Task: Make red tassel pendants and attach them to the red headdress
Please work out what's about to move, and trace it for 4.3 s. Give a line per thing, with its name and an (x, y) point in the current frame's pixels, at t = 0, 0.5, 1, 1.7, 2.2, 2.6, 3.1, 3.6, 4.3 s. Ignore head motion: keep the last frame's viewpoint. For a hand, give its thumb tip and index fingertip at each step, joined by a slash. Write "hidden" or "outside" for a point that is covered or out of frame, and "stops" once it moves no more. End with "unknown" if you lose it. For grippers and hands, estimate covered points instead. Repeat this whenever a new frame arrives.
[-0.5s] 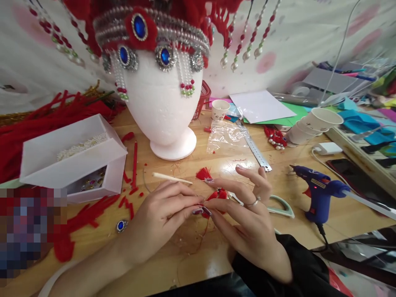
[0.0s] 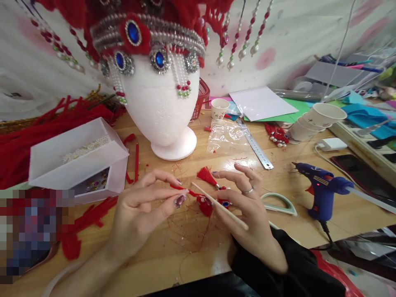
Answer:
red beaded tassel pendant: (207, 202) (208, 203) (208, 203) (215, 211) (217, 209) (221, 210) (220, 208) (213, 213) (213, 214)
thin wooden stick: (218, 205) (220, 194) (222, 205) (232, 206) (236, 206) (239, 205) (209, 162) (182, 184) (148, 183)
left hand: (182, 195)/(187, 196) (122, 194)/(110, 227) (176, 214)/(171, 212) (197, 197)/(207, 191) (214, 202)/(200, 204) (240, 205)/(265, 174) (221, 157)/(218, 165) (214, 195)/(207, 204) (194, 195)/(203, 200)
right hand: (214, 194)/(210, 201) (214, 193)/(207, 194) (215, 196)/(208, 195) (218, 198)/(209, 197) (219, 198)/(211, 200) (219, 199)/(210, 197) (225, 202)/(218, 205) (220, 211)/(214, 218) (217, 210)/(212, 217)

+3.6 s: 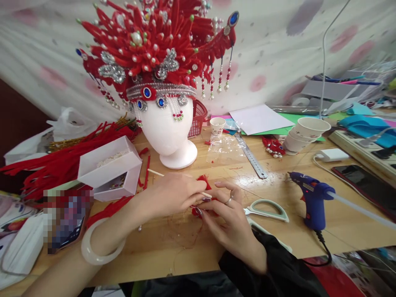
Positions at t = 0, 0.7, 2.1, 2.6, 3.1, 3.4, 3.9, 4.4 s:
red beaded tassel pendant: (199, 206) (200, 208) (211, 203) (214, 208) stops
thin wooden stick: (176, 182) (150, 178) (115, 186) (180, 179) (189, 176) (187, 180) (184, 178) (162, 181)
left hand: (202, 193)/(196, 201) (183, 189)/(190, 194) (130, 187)/(131, 193) (188, 177)/(180, 192) (190, 168)/(193, 172) (192, 181)/(182, 181) (181, 186)/(173, 190) (184, 189)/(175, 194)
right hand: (205, 205)/(199, 211) (204, 206)/(198, 209) (231, 187)/(230, 185) (233, 191)/(231, 187) (231, 193)/(228, 190) (229, 193)/(226, 189) (226, 192)/(223, 188) (223, 192)/(221, 189)

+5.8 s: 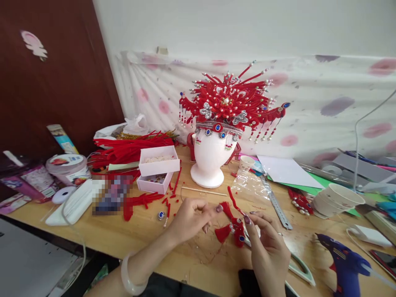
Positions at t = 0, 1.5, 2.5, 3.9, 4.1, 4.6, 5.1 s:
red beaded tassel pendant: (235, 229) (220, 222) (223, 219) (196, 206) (193, 231) (210, 243) (219, 233)
pale-handled scissors: (290, 262) (290, 262) (290, 262) hidden hidden (273, 263) (268, 259)
left hand: (221, 209)/(212, 223) (219, 217)/(219, 221) (180, 192)/(177, 209) (224, 162)/(220, 160) (225, 179)/(221, 177) (228, 197)/(223, 198) (229, 203)/(224, 204)
right hand: (247, 219)/(245, 217) (219, 210)/(216, 207) (241, 198)/(240, 201) (230, 142)/(219, 149) (238, 156)/(216, 162) (282, 254)/(269, 241) (289, 284)/(278, 271)

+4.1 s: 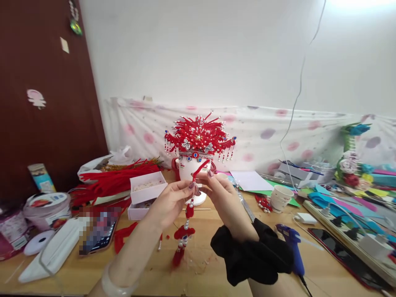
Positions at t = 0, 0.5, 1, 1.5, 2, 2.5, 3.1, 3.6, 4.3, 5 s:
red beaded tassel pendant: (187, 221) (198, 234) (205, 232) (199, 233) (200, 227) (201, 228) (200, 230) (190, 212) (171, 161) (171, 163)
pale-handled scissors: hidden (249, 255) (247, 255) (243, 244) (231, 238) (234, 240) (241, 237) (228, 222) hidden hidden
left hand: (200, 186)/(199, 187) (205, 200)/(204, 203) (209, 208)/(206, 211) (205, 212)/(205, 207) (214, 221)/(221, 218) (214, 222)/(220, 222) (206, 210)/(206, 207) (198, 182)/(196, 186) (173, 130)/(174, 128) (182, 134)/(184, 133)
right hand: (205, 173)/(196, 178) (251, 242)/(243, 235) (261, 267)/(254, 261) (236, 258)/(241, 236) (220, 247)/(221, 228) (221, 243)/(223, 235) (240, 238)/(238, 225) (213, 212)/(212, 201) (163, 159)/(169, 162) (165, 160)/(168, 168)

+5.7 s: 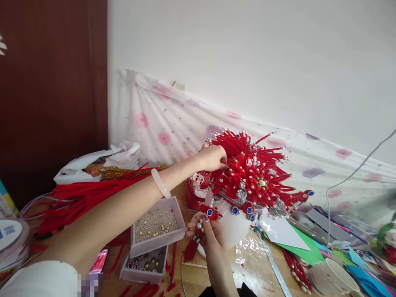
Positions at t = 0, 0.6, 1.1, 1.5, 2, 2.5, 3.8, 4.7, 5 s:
red beaded tassel pendant: (208, 214) (213, 221) (250, 255) (249, 258) (243, 255) (258, 269) (245, 245) (230, 233) (228, 254)
red headdress on white foam head: (246, 176) (242, 176) (242, 183) (243, 185) (239, 181) (240, 183) (262, 189) (249, 185) (245, 182)
left hand: (225, 167)/(224, 170) (227, 178)/(228, 175) (245, 196)/(247, 196) (246, 197)/(249, 197) (245, 197)/(246, 195) (248, 199)/(246, 195) (251, 201)/(248, 195) (247, 202)/(247, 194) (245, 199)/(242, 193)
right hand: (203, 215)/(195, 220) (208, 224)/(202, 230) (242, 257)/(232, 262) (243, 263)/(234, 277) (237, 259)/(230, 277) (255, 275)/outside (259, 248)/(245, 239) (238, 214)/(233, 211) (235, 213)/(230, 218)

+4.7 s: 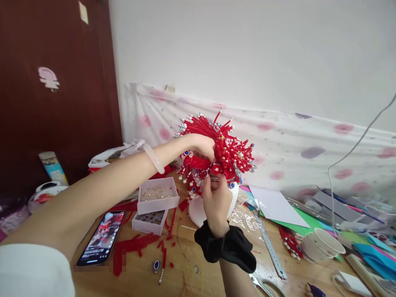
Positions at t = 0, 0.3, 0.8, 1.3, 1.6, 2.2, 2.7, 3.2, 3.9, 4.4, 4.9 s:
red beaded tassel pendant: (201, 188) (199, 201) (199, 195) (202, 197) (205, 204) (201, 199) (193, 193) (196, 200) (195, 197) (199, 200) (196, 197)
right hand: (207, 175)/(208, 177) (206, 175)/(205, 181) (206, 181)/(210, 181) (211, 186)/(217, 185) (212, 186)/(216, 185) (208, 186)/(212, 183) (206, 184)/(209, 182) (207, 184)/(209, 182) (206, 183)/(211, 182) (207, 183)/(211, 182) (202, 180)/(204, 179)

